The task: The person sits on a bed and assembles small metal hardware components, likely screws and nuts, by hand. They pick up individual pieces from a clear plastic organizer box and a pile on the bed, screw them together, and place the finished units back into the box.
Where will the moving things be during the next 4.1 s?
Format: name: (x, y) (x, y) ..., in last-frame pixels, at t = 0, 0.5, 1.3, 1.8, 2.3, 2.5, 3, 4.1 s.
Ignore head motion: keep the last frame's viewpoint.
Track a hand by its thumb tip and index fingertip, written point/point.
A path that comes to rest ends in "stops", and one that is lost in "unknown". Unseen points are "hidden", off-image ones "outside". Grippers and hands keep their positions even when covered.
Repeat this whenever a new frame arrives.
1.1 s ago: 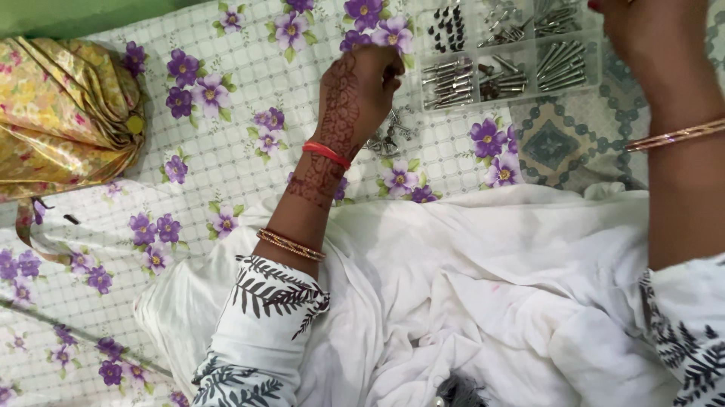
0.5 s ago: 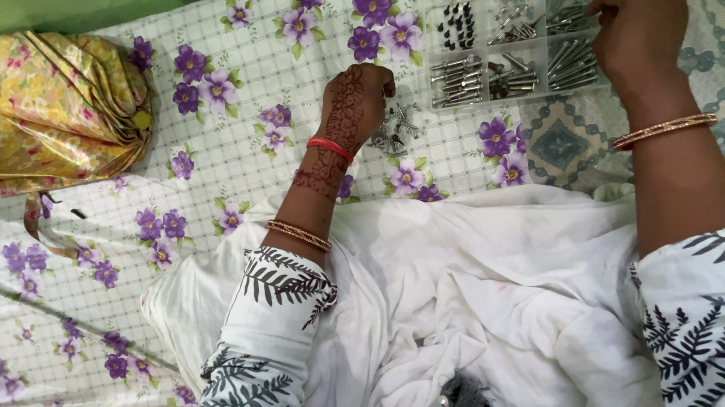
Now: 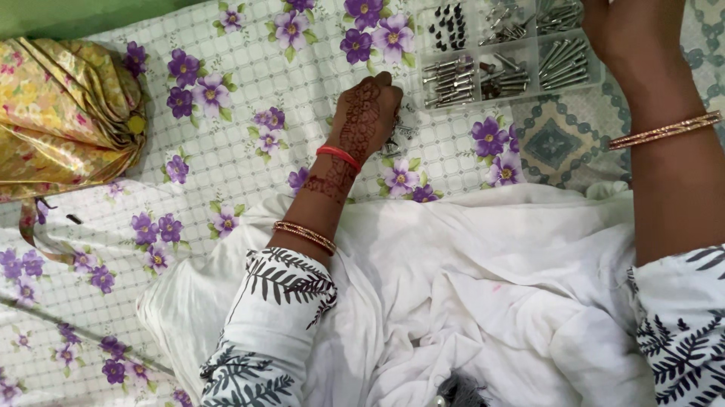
left hand: (385, 106)/(389, 104) (415, 68)/(411, 60) (429, 55)/(423, 46) (428, 58)/(422, 48) (429, 59)/(424, 49) (428, 58)/(426, 47) (430, 58)/(427, 48) (430, 58)/(424, 54)

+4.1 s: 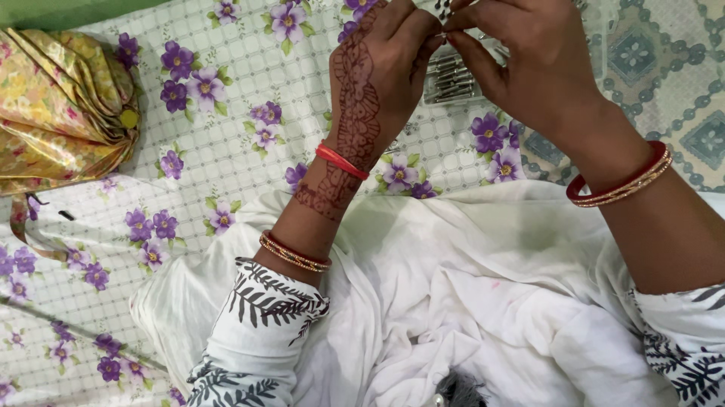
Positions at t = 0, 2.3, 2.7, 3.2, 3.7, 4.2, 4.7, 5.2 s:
small silver screw: hidden (387, 80) (437, 39) (437, 44) (438, 37) stops
left hand: (438, 33)/(432, 28) (402, 81)/(398, 79) (439, 41)/(435, 28) (438, 42)/(426, 36) (435, 39)/(428, 28) stops
right hand: (465, 42)/(466, 35) (501, 7)/(506, 4) (453, 42)/(457, 40) (450, 46)/(462, 43) (454, 44)/(457, 36) stops

